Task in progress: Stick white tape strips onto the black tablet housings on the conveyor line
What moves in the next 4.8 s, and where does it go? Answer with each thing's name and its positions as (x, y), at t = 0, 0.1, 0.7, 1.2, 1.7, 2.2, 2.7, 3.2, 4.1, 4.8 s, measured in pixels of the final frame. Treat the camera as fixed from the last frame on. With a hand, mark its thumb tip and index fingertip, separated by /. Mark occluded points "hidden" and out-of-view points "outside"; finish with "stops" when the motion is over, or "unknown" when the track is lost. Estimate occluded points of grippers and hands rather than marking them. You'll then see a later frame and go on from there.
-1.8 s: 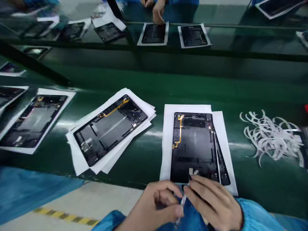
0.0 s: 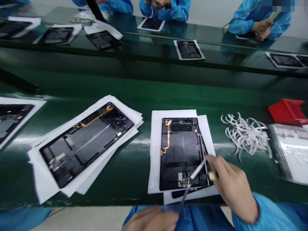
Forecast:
black tweezers with yellowish tape: (211, 175) (206, 154) (265, 154) (200, 144) (197, 135) (190, 136) (189, 135) (189, 136) (186, 137) (186, 137)
white tape backing strip: (198, 169) (196, 158) (258, 133) hidden hidden hidden hidden hidden hidden hidden
right hand: (214, 168)/(203, 161) (214, 151)/(206, 147) (252, 148)/(254, 132) (186, 144)/(184, 130) (184, 138)/(185, 140) (183, 137)/(183, 137) (182, 138)/(184, 138) (182, 137)/(182, 137) (186, 137)/(183, 138) (187, 138)/(183, 138)

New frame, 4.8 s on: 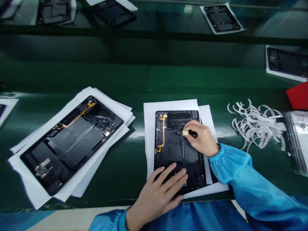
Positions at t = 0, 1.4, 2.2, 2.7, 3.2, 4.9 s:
black tweezers with yellowish tape: (186, 133) (198, 125) (199, 123) (208, 123) (222, 127) (229, 128)
left hand: (184, 194)/(188, 177) (190, 167)/(189, 142) (187, 154)/(182, 129) (187, 133)/(187, 119) (192, 126)/(194, 128) (162, 135)/(161, 133)
right hand: (188, 133)/(182, 134) (192, 123)/(192, 123) (192, 122)/(193, 122) (203, 123)/(201, 123) (210, 126)/(210, 126) (218, 126)/(217, 125)

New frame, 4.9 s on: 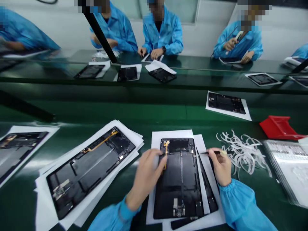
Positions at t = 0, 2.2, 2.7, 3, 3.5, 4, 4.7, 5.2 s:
black tweezers with yellowish tape: (218, 152) (217, 147) (219, 151) (213, 152) (218, 158) (217, 158) stops
black tablet housing on white sheet: (226, 103) (215, 104) (176, 174) (187, 183) stops
left hand: (165, 158)/(164, 157) (203, 99)/(203, 101) (176, 198)/(166, 174) unknown
right hand: (209, 150)/(209, 150) (215, 144)/(208, 145) (216, 149)/(213, 150) (209, 152)/(206, 152) (209, 159)/(209, 158) (207, 157)/(206, 158) (204, 157)/(204, 157) (204, 156)/(204, 157)

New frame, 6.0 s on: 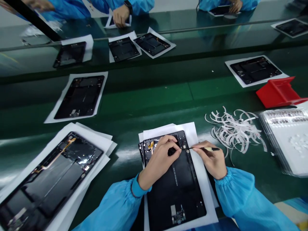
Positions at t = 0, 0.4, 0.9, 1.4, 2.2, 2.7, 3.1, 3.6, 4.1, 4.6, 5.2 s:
black tweezers with yellowish tape: (206, 149) (210, 149) (174, 161) outside (191, 214) (244, 146) (181, 188) (178, 163) (174, 155) stops
white tape backing strip: hidden hidden hidden (168, 214) (179, 202) (232, 139) hidden hidden hidden hidden hidden
left hand: (179, 149)/(180, 153) (175, 152)/(178, 149) (167, 220)/(175, 221) outside/(179, 214) unknown
right hand: (194, 148)/(193, 149) (210, 143)/(199, 151) (173, 165)/(171, 168) outside (202, 194)/(185, 195) (246, 144)/(236, 134) (174, 182)/(164, 168) (168, 166)/(166, 166) (165, 158)/(167, 157) (167, 156)/(167, 157) (169, 155)/(166, 158)

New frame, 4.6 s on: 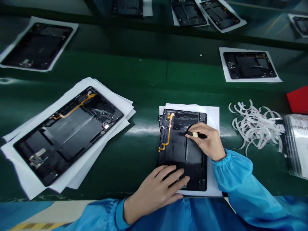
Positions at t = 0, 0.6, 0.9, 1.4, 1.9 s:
left hand: (184, 194)/(188, 179) (184, 194)/(187, 177) (184, 193)/(187, 172) (184, 193)/(187, 173) (186, 203)/(187, 173)
right hand: (187, 135)/(187, 135) (190, 134)/(186, 135) (190, 134)/(188, 135) (194, 135)/(186, 136) (194, 135)/(188, 133)

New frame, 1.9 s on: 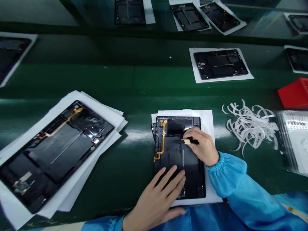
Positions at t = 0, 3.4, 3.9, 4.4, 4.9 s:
black tweezers with yellowish tape: (188, 141) hidden hidden (235, 143) (218, 135)
black tablet housing on white sheet: (220, 64) (193, 59) (170, 149) (178, 160) (178, 160)
left hand: (186, 213)/(185, 181) (174, 51)/(172, 54) (165, 166)/(167, 154) unknown

